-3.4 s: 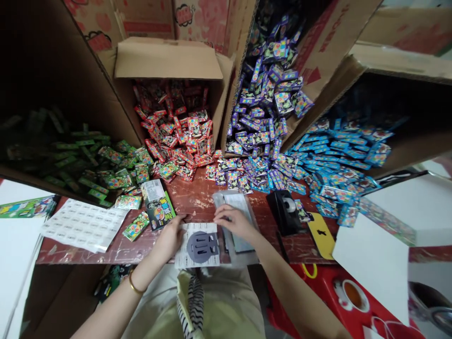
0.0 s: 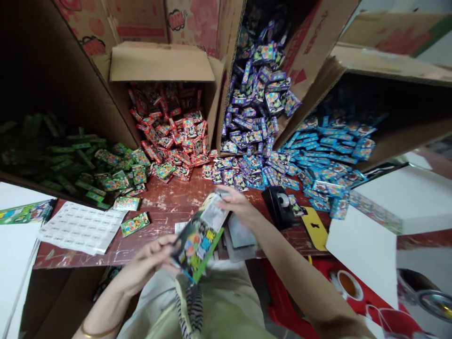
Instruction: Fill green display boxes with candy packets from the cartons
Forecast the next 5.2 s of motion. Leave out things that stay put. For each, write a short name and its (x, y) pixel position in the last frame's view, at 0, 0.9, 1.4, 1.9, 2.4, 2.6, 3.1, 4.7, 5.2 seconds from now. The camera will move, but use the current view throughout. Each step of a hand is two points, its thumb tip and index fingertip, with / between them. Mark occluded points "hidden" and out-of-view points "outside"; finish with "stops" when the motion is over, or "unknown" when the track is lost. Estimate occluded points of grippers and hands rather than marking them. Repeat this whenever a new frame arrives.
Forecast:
green and black candy pouch: (201, 237) (195, 283) (199, 287) (199, 288) (200, 285) (201, 288) (198, 288) (197, 235) hidden
left hand: (166, 248)/(184, 244) (195, 243)/(186, 233) (204, 245)/(201, 238) (202, 233)/(203, 236) (201, 230)/(205, 235) (198, 231)/(207, 233) (205, 246)/(206, 239) unknown
right hand: (215, 207)/(215, 190) (210, 238)/(220, 221) (211, 240)/(222, 216) (215, 235)/(220, 216) (219, 233)/(221, 215) (220, 233)/(221, 216) (214, 236)/(216, 217) (230, 243)/(230, 234) unknown

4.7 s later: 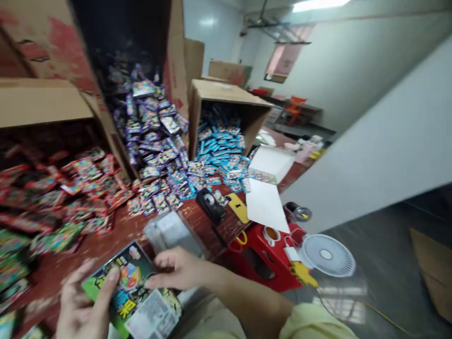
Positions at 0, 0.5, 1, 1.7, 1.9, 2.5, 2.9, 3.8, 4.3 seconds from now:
green and black candy pouch: (177, 239) (177, 239) (177, 239) (181, 237) (185, 236) (169, 286) (165, 289) (165, 313) (165, 305)

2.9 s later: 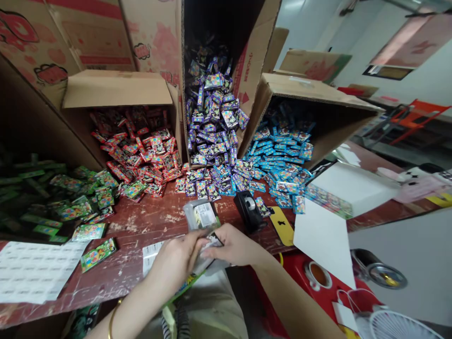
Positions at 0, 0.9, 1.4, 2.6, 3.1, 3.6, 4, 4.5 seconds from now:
green and black candy pouch: (194, 264) (189, 283) (191, 277) (186, 252) (199, 247) (179, 256) (180, 271) (170, 290)
blue candy packet: hidden hidden hidden hidden hidden (286, 181) (244, 197) (193, 218)
left hand: (202, 243)/(206, 230) (185, 253)/(196, 248) (175, 260)/(167, 276) (187, 222)/(182, 231) (181, 220)/(181, 231) (173, 226)/(169, 226) (178, 229)/(182, 234) (171, 239)/(177, 247)
right hand: (202, 253)/(209, 257) (205, 245)/(205, 246) (217, 230)/(219, 239) (189, 265)/(192, 242) (211, 223)/(197, 235) (274, 176)/(273, 173) (239, 188)/(238, 181) (188, 207)/(187, 208)

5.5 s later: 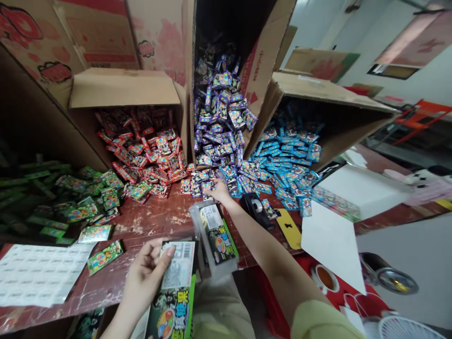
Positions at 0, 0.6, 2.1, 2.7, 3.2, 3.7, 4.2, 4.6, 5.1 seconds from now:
green and black candy pouch: (173, 294) (167, 296) (142, 287) (149, 311) (140, 322) (123, 336) (144, 323) (139, 321) (144, 326)
purple candy packet: (211, 189) (207, 200) hidden hidden hidden hidden hidden hidden hidden
red candy packet: hidden hidden (161, 186) (154, 235) (143, 250) hidden hidden hidden hidden
green candy packet: (105, 257) (105, 257) (105, 257) (105, 257) (105, 257) (122, 242) (141, 238) (138, 248) (148, 261)
left hand: (173, 251)/(168, 241) (168, 250)/(156, 245) (143, 248)/(129, 245) (157, 259)/(135, 247) (143, 263)/(130, 262) (120, 279)/(99, 276) (153, 269)/(135, 259) (144, 269)/(122, 252) (150, 272)/(141, 264)
right hand: (204, 192)/(209, 187) (211, 199)/(212, 192) (164, 188)/(165, 175) (162, 238)/(146, 228) (152, 241)/(145, 242) (126, 244)/(129, 232) (135, 238)/(135, 232) (146, 252)/(138, 239) (160, 267)/(146, 256)

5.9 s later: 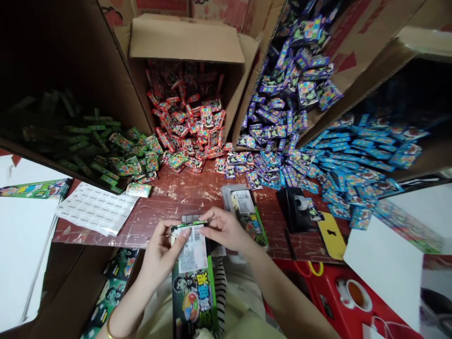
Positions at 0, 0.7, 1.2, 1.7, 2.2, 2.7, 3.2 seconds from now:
green and black candy pouch: (193, 281) (201, 283) (205, 291) (207, 290) (204, 288) (195, 279) (196, 277)
left hand: (186, 234)/(180, 228) (197, 241)/(190, 223) (205, 244)/(203, 240) (205, 233)/(208, 242) (210, 238)/(205, 232) (193, 226)/(192, 228) (193, 225)/(190, 227)
right hand: (200, 236)/(203, 225) (214, 231)/(211, 227) (212, 245)/(215, 242) (221, 237)/(217, 232) (224, 240)/(216, 236) (206, 215)/(206, 216) (206, 210)/(207, 196)

